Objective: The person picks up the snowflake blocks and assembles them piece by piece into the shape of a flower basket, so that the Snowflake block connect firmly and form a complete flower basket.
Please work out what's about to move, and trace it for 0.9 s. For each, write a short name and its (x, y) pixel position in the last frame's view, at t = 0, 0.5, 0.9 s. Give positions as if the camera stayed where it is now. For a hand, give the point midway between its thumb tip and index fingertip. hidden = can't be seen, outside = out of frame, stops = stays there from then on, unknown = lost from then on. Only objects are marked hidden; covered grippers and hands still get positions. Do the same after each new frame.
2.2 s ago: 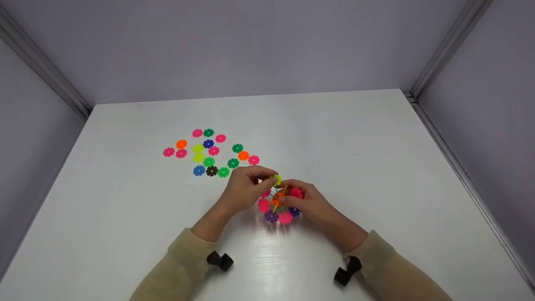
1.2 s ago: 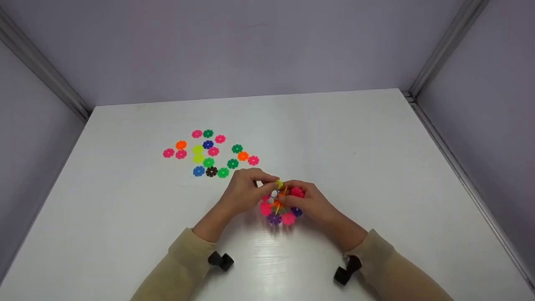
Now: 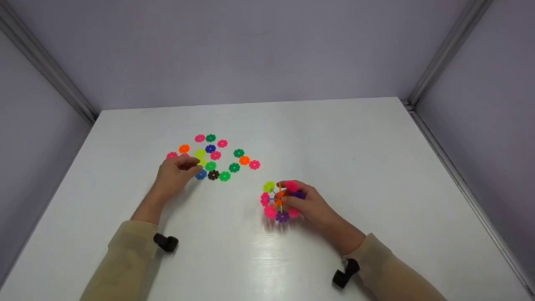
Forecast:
light blue snowflake block: (201, 174) (201, 174) (214, 171)
left hand: (203, 164) (204, 172) (218, 170)

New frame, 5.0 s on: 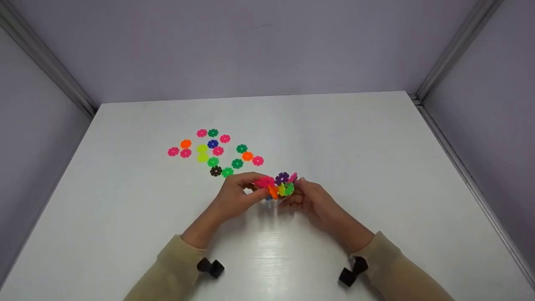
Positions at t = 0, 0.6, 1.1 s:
multicolored snowflake block basket: (278, 186) (278, 193) (283, 202)
yellow snowflake block: (265, 196) (263, 205) (271, 213)
light blue snowflake block: (276, 192) (274, 210) (283, 219)

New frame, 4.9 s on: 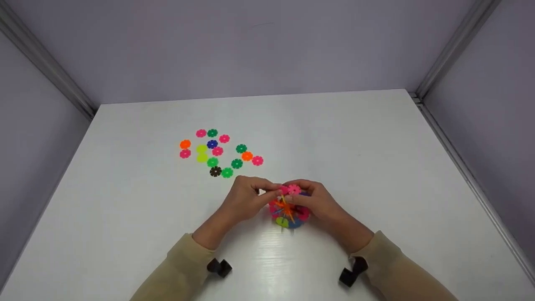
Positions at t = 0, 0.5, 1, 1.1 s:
multicolored snowflake block basket: (288, 207) (287, 195) stops
yellow snowflake block: (283, 222) (284, 211) stops
light blue snowflake block: (295, 223) (296, 209) stops
pink snowflake block: (283, 190) (277, 179) stops
left hand: (284, 189) (278, 179) (271, 175) (263, 168)
right hand: (284, 190) (287, 182) stops

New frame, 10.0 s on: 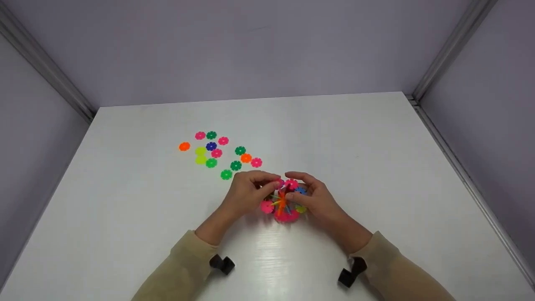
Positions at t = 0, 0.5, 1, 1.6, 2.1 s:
yellow snowflake block: (301, 208) (301, 188) stops
light blue snowflake block: (301, 191) (296, 178) stops

